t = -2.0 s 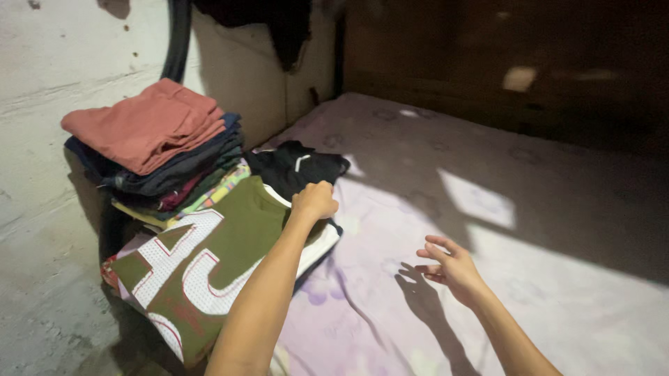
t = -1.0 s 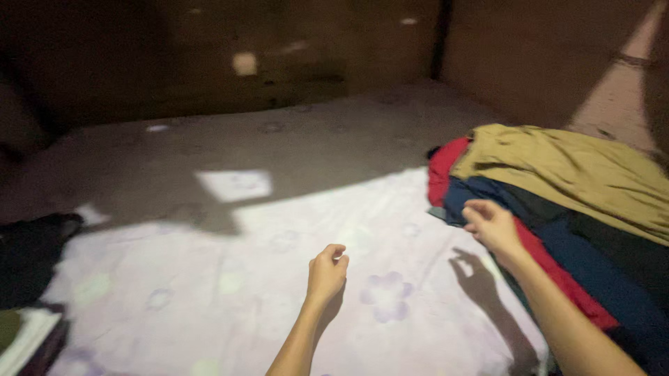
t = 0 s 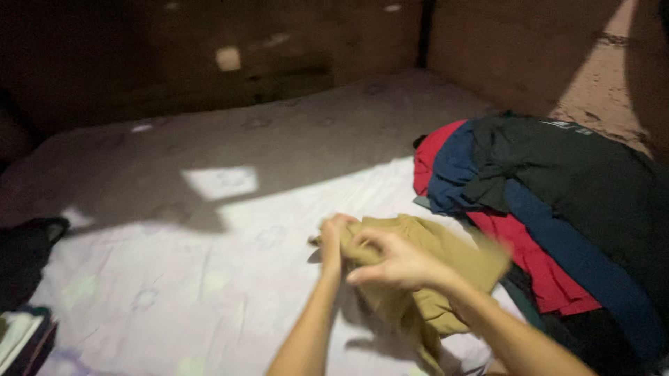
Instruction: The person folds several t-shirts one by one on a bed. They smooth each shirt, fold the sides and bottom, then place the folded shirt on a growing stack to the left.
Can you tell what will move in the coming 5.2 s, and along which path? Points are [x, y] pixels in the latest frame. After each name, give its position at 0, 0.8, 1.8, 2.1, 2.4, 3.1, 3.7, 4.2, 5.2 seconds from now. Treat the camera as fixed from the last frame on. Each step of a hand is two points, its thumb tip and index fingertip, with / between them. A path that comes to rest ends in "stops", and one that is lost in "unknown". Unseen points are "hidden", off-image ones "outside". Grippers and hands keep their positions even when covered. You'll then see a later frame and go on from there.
mustard Air Jordan t-shirt: [423, 269] [322, 238] [225, 183] [244, 211] [275, 238] [270, 236] [276, 261] [282, 261] [291, 270]
left hand: [352, 228]/[347, 213] [133, 220]/[130, 209] outside [103, 284]/[108, 267] [142, 333]/[139, 326] [177, 338]/[167, 318] [127, 354]/[127, 354] [125, 372]/[121, 367] [190, 313]/[174, 297]
right hand: [358, 277]/[359, 251] [428, 152]/[409, 130] [382, 127]/[383, 119] [376, 217]/[374, 211] [405, 254]/[412, 233] [407, 240]/[408, 239] [413, 256]/[431, 249] [424, 262]/[433, 244] [365, 265]/[364, 241]

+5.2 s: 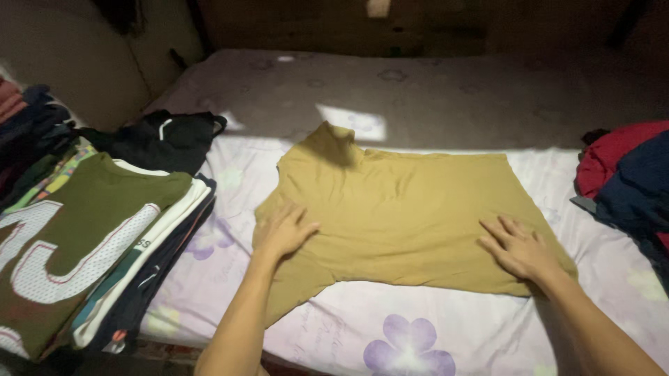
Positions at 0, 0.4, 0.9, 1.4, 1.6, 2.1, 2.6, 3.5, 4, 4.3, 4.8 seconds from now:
mustard Air Jordan t-shirt: [408, 219] [405, 213] [403, 210] [408, 212] [405, 213] [405, 200] [399, 184] [395, 193] [388, 236] [392, 238] [386, 239]
left hand: [311, 227]/[298, 209] [294, 217]/[283, 206] [290, 249]/[282, 246] [258, 301]/[250, 293] [261, 259]/[257, 260] [251, 213]/[253, 213] [264, 194]/[251, 190] [255, 218]/[249, 221] [215, 279]/[206, 285] [264, 225]/[261, 219] [293, 218]/[284, 206]
right hand: [483, 240]/[485, 218] [490, 237]/[499, 217] [455, 275]/[462, 263] [536, 277]/[538, 262] [553, 270]/[555, 258] [566, 236]/[560, 238] [544, 224]/[555, 226] [542, 234]/[554, 235] [551, 258]/[561, 250] [529, 249]/[534, 240] [481, 242]/[484, 222]

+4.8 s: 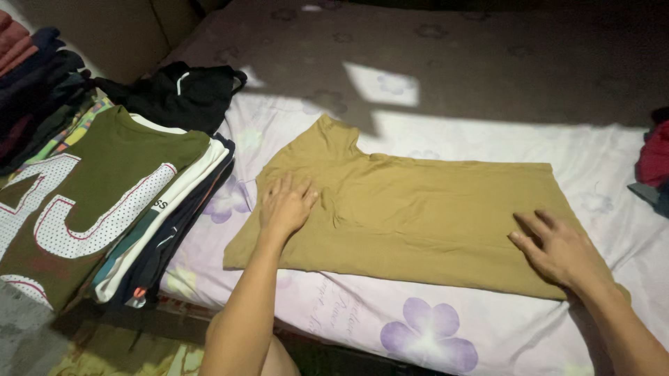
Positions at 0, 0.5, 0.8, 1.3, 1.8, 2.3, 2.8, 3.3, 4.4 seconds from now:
mustard Air Jordan t-shirt: [413, 221] [414, 223] [415, 228] [419, 228] [425, 232] [423, 236] [424, 232] [382, 227] [356, 223]
left hand: [315, 193]/[306, 179] [297, 181]/[285, 176] [305, 148]/[298, 133] [296, 144]/[296, 140] [288, 177]/[286, 159] [294, 198]/[290, 200] [294, 212]/[290, 205] [276, 251]/[280, 237] [250, 213]/[248, 212]
right hand: [519, 233]/[524, 211] [536, 215]/[557, 211] [531, 175]/[531, 163] [557, 180]/[563, 179] [569, 219]/[587, 208] [563, 230]/[592, 235] [571, 216]/[578, 225] [418, 173]/[425, 165] [273, 237]/[264, 207]

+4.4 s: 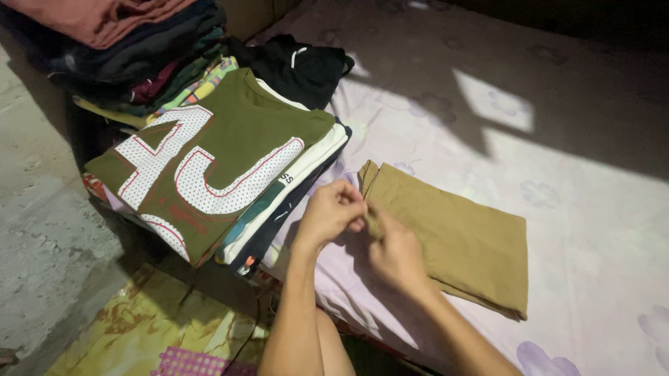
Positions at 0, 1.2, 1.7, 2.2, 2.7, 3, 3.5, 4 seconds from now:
mustard Air Jordan t-shirt: [450, 240] [167, 120] [238, 138] [257, 147] stops
left hand: [362, 205]/[360, 203] outside [169, 30]/[135, 16] [337, 120]/[335, 122] [502, 198]/[495, 198] [582, 242]/[573, 242] [615, 286]/[603, 284] outside
right hand: [377, 235]/[372, 201] [216, 55]/outside [324, 72]/[347, 66] [421, 139]/[416, 137] outside outside outside outside

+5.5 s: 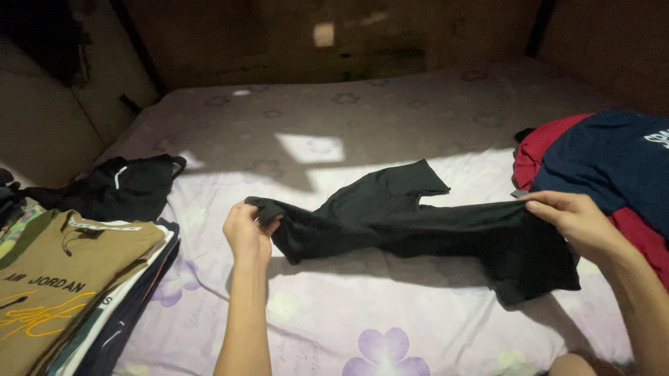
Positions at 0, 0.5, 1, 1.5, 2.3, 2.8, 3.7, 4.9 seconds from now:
black t-shirt: [413, 225] [433, 228] [440, 229] [445, 228] [416, 223] [373, 266] [374, 269] [351, 232]
left hand: [254, 207]/[258, 200] [313, 204]/[306, 198] [351, 235]/[345, 223] [379, 235]/[373, 220] [305, 210]/[303, 201] [141, 220]/[168, 194] [237, 201]/[232, 192] [241, 186]/[236, 173]
right hand: [531, 202]/[518, 202] [502, 269]/[513, 253] [539, 212]/[536, 218] [558, 218]/[550, 217] [527, 242]/[529, 215] [543, 190]/[534, 179] [491, 212]/[483, 198] [436, 201]/[444, 187]

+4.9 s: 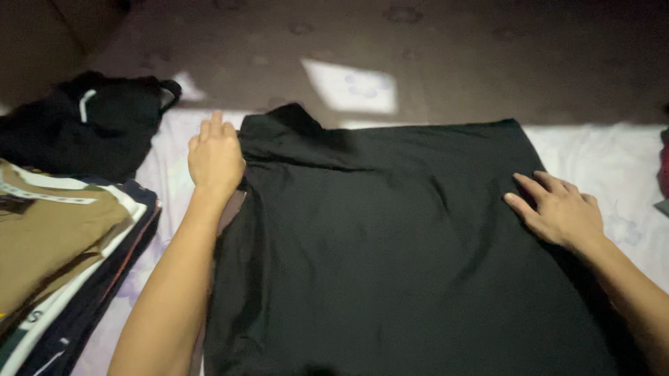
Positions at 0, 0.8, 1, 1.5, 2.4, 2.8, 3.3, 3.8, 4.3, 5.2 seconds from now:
black t-shirt: [392, 251] [399, 229] [409, 233] [403, 246] [404, 264] [401, 273] [404, 262] [395, 258] [403, 265] [402, 229]
left hand: [237, 150]/[231, 131] [307, 106]/[302, 76] [304, 126]/[304, 107] [247, 179]/[228, 179] [208, 308]/[172, 299] [205, 352]/[174, 323] [192, 280]/[185, 277] [195, 243]/[175, 237] outside [197, 235]/[203, 232]
right hand: [508, 198]/[521, 176] [518, 127]/[538, 116] [544, 145]/[571, 128] [544, 196]/[571, 205] [585, 313]/[623, 307] [601, 332]/[632, 311] [628, 328]/[651, 309] [546, 305]/[557, 263] outside/[615, 352] [637, 263]/[628, 263]

